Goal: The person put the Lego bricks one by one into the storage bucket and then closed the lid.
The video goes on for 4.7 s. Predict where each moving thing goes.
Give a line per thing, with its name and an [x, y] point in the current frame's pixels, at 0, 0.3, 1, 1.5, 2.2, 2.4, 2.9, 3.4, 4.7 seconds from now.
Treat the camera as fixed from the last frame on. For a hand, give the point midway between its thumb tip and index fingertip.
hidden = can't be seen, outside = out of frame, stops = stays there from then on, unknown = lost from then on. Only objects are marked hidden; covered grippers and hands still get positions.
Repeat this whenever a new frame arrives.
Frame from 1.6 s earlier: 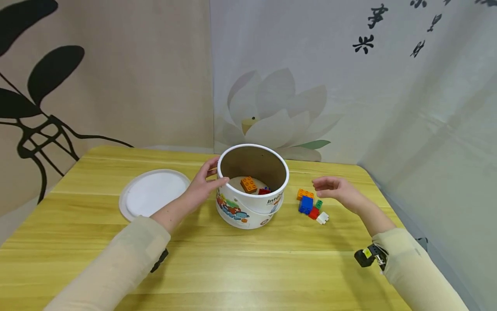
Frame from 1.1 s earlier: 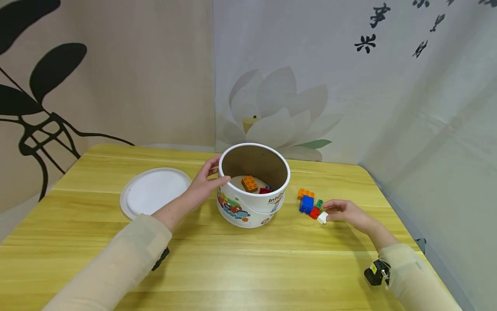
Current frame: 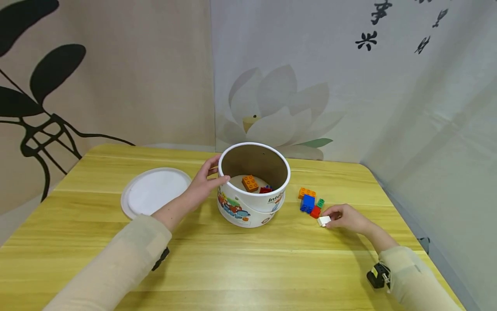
white Lego brick: [324, 221] [324, 215] [318, 188] [305, 168] [274, 160] [269, 161] [254, 173] [239, 185] [239, 185]
right hand: [318, 221] [319, 216] [313, 190] [302, 169] [271, 161] [265, 163] [270, 161] [301, 171] [316, 206]

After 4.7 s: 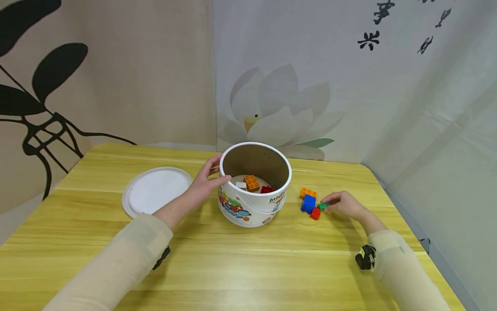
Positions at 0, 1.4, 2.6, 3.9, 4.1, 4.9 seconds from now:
green Lego brick: [323, 206] [318, 175] [282, 159] hidden hidden hidden
right hand: [317, 206] [314, 174] [278, 159] [310, 178] [309, 185] [307, 195]

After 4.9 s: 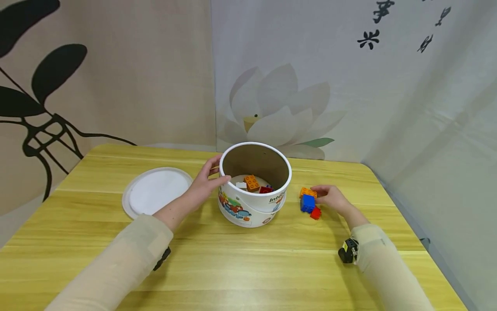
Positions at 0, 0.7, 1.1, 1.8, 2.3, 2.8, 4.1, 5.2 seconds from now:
orange Lego brick: [308, 193] [316, 189] [317, 181] [315, 162] [300, 155] [274, 159] [241, 185] [241, 185]
right hand: [307, 195] [314, 188] [315, 181] [314, 164] [298, 156] [274, 159] [307, 182] [301, 193]

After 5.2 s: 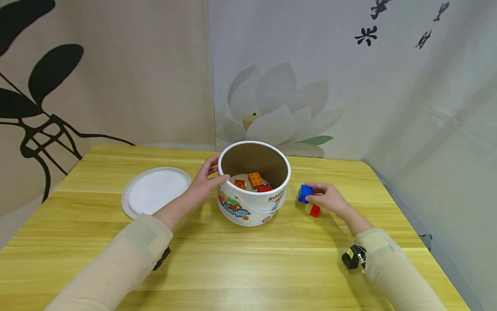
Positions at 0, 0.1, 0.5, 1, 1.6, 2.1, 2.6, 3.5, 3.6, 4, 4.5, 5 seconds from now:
blue Lego brick: [306, 194] [306, 192] [309, 185] [310, 178] [303, 164] [286, 159] [276, 162] hidden hidden hidden hidden hidden
small red Lego brick: [315, 211] [315, 211] [315, 211] [315, 211] [315, 211] [315, 211] [315, 211] [315, 211] [315, 211] [315, 211] [315, 210] [317, 200]
right hand: [300, 191] [301, 189] [303, 182] [305, 174] [298, 160] [282, 156] [271, 158] [304, 192] [307, 198] [307, 211] [306, 211] [309, 199]

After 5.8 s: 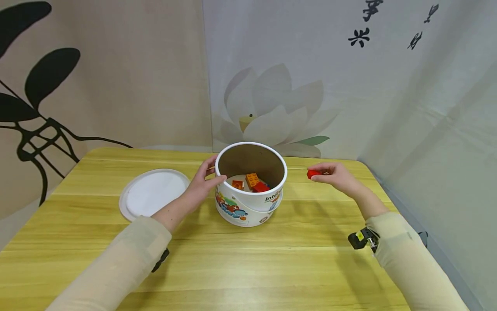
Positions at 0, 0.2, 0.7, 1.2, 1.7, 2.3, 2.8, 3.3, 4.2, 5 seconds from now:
small red Lego brick: [313, 174] [309, 165] [287, 157] [270, 161] [267, 163] hidden hidden hidden hidden hidden
left hand: [218, 165] [217, 165] [217, 165] [218, 165] [217, 165] [217, 166] [203, 163] [178, 161] [114, 173] [113, 189]
right hand: [305, 174] [301, 165] [279, 157] [263, 162] [261, 162] [261, 162] [253, 153] [226, 152] [166, 177] [180, 189]

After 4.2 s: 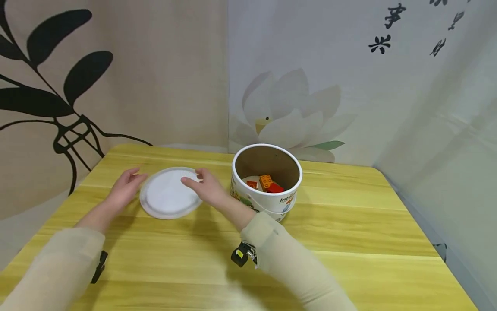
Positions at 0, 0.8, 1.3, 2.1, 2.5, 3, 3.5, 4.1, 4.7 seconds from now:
round white bucket lid: [172, 193] [173, 194] [159, 185] [170, 164] [197, 152] [236, 150] [257, 144] [273, 136] [270, 154]
left hand: [138, 169] [136, 184] [125, 170] [135, 144] [157, 136] [195, 140] [218, 140] [234, 140] [233, 142]
right hand: [187, 174] [197, 187] [191, 182] [204, 160] [230, 147] [265, 145] [289, 140] [302, 140] [297, 146]

